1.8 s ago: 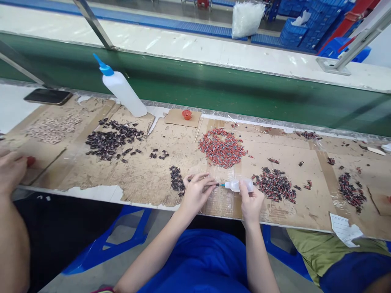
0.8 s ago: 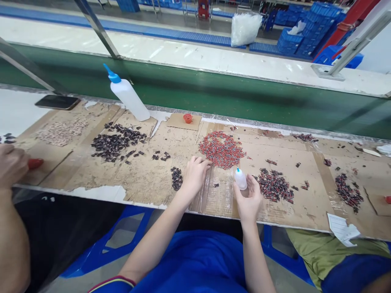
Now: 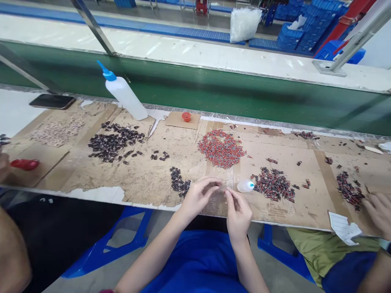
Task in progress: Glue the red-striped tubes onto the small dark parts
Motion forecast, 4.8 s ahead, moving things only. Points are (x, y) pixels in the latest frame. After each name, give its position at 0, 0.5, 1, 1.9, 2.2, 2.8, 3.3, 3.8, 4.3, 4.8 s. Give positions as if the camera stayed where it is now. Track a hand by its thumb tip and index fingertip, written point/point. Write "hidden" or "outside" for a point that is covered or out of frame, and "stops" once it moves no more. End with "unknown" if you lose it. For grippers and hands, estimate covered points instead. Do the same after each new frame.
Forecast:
small dark part: (219, 188) (220, 188) (219, 190) (222, 196) (217, 197) (242, 189) hidden hidden hidden hidden
red-striped tube: (225, 190) (223, 187) (221, 190) (222, 197) (217, 198) (244, 192) hidden hidden hidden hidden
left hand: (218, 186)/(222, 185) (214, 185)/(219, 186) (218, 190)/(225, 190) (220, 197)/(222, 197) (217, 198)/(217, 197) (240, 193)/(244, 191) (209, 162)/(212, 153) (179, 168)/(180, 169) (207, 174)/(213, 176) (214, 187)/(218, 181)
right hand: (227, 194)/(223, 190) (224, 189)/(221, 187) (222, 191)/(219, 190) (266, 205)/(260, 194) (242, 166)/(240, 165) (246, 163)/(246, 162) (291, 193)/(294, 181) (237, 187)/(243, 178) (243, 189)/(252, 177) (244, 183)/(245, 184)

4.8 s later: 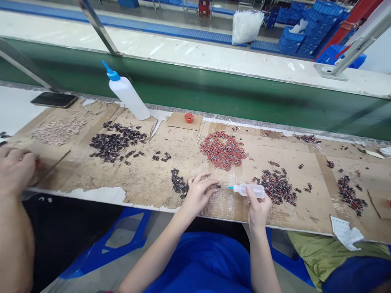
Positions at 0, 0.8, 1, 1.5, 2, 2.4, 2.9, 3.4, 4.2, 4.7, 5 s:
small glue bottle with blue tip: (250, 190) (241, 189) (241, 189) (242, 190) (249, 182) (244, 179) stops
small dark part: (218, 186) (219, 186) (219, 187) (219, 187) (219, 187) (219, 187) (219, 187) (220, 188) (223, 192) (228, 193) (228, 195)
red-striped tube: hidden hidden hidden hidden hidden hidden (220, 179) (225, 190) (225, 191) (229, 192) (229, 194)
left hand: (215, 189)/(220, 183) (216, 187)/(219, 186) (216, 187)/(219, 186) (216, 187)/(219, 187) (214, 174)/(216, 174) (215, 166)/(219, 169) (219, 178)/(219, 180) (226, 192)/(224, 192) (224, 191)/(226, 192) (227, 197)/(230, 195) (225, 198)/(230, 195)
right hand: (246, 185)/(247, 186) (238, 184)/(237, 187) (237, 185)/(236, 187) (238, 185)/(237, 187) (242, 184)/(253, 181) (237, 180)/(257, 173) (221, 193)/(223, 185) (226, 193)/(225, 191) (226, 192)/(223, 192) (230, 195)/(228, 195) (230, 197)/(227, 195)

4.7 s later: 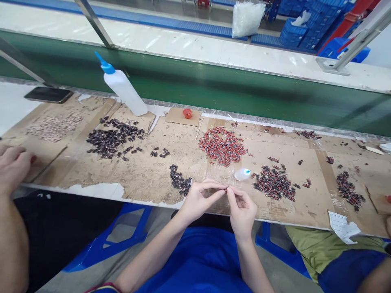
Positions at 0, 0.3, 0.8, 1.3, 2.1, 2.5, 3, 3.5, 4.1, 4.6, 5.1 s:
small glue bottle with blue tip: (243, 174) (243, 174) (243, 174) (243, 174) (249, 181) (240, 182) (234, 182) (234, 182) (245, 174) (236, 172) (234, 171)
left hand: (226, 192)/(229, 190) (224, 193)/(229, 191) (229, 192)/(221, 184) (205, 181)/(209, 176) (210, 179)/(213, 182) (210, 183)/(214, 178) (210, 182)/(213, 179) (210, 182)/(213, 179) (208, 175)/(212, 175) (211, 165)/(214, 167) (219, 186)/(219, 181)
right hand: (229, 190)/(227, 190) (229, 193)/(226, 190) (231, 195)/(230, 187) (260, 186)/(267, 180) (245, 183)/(247, 180) (239, 179)/(238, 187) (232, 178)/(231, 184) (233, 178)/(231, 182) (240, 178)/(250, 178) (229, 175)/(246, 165) (225, 188)/(223, 187)

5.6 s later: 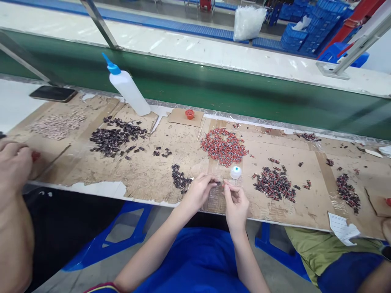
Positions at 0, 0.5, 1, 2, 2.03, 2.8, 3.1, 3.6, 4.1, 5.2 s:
small glue bottle with blue tip: (236, 172) (236, 172) (236, 172) (236, 172) (236, 172) (252, 186) (250, 185) (247, 185) (247, 185) (245, 179)
left hand: (215, 182)/(219, 183) (219, 186)/(225, 188) (221, 190)/(226, 188) (188, 176)/(192, 177) (189, 177)/(192, 178) (223, 186)/(227, 181) (222, 184)/(226, 176) (222, 184)/(225, 176) (222, 185)/(225, 178) (222, 163)/(223, 165)
right hand: (225, 187)/(223, 189) (225, 189)/(224, 192) (225, 191)/(223, 191) (235, 179)/(248, 169) (231, 178)/(244, 167) (256, 182)/(255, 183) (253, 180)/(251, 185) (248, 179)/(246, 184) (248, 179)/(247, 185) (242, 188)/(259, 186)

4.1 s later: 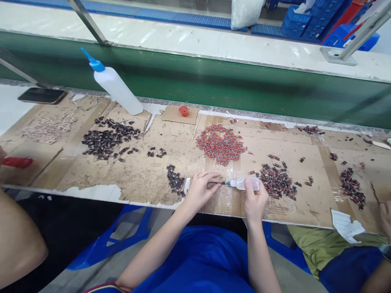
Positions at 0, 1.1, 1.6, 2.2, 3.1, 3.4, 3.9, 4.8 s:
small glue bottle with blue tip: (245, 184) (242, 178) stops
small dark part: (223, 183) (219, 183) (219, 183) (219, 183) (215, 188) (221, 192) (225, 194) (225, 192)
left hand: (220, 184)/(222, 177) (219, 162)/(221, 163) (230, 192)/(229, 191) (218, 186)/(221, 182) (214, 190)/(217, 189) (220, 196)/(224, 195) (224, 198)/(227, 196) (224, 197)/(228, 195)
right hand: (246, 178)/(245, 184) (240, 188)/(258, 185) (231, 191)/(232, 187) (230, 194)/(227, 189) (224, 192)/(222, 191) (225, 191)/(224, 192) (227, 194)/(227, 195) (227, 195)/(226, 196)

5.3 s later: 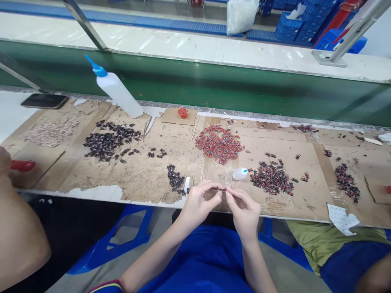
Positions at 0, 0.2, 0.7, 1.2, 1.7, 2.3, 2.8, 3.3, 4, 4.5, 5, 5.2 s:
small glue bottle with blue tip: (240, 173) (240, 173) (240, 173) (247, 177) (243, 182) (236, 181) (236, 181) (247, 175) (239, 174) stops
small dark part: hidden hidden hidden (209, 183) (216, 180) stops
left hand: (221, 192)/(225, 192) (226, 194)/(231, 191) (187, 186)/(187, 186) (203, 183)/(209, 184) (212, 182)/(217, 177) (212, 181)/(216, 177) (213, 181)/(216, 177) (213, 179)/(216, 175) (210, 162)/(213, 165) (215, 168)/(217, 171) (222, 186)/(222, 186) (215, 180)/(218, 177)
right hand: (226, 193)/(223, 189) (231, 194)/(229, 191) (234, 180)/(247, 169) (239, 181)/(246, 177) (240, 178)/(241, 181) (234, 177)/(234, 180) (234, 177)/(233, 181) (241, 178)/(250, 176) (240, 187)/(257, 184) (235, 191)/(241, 187) (223, 188)/(222, 187) (227, 189)/(224, 187)

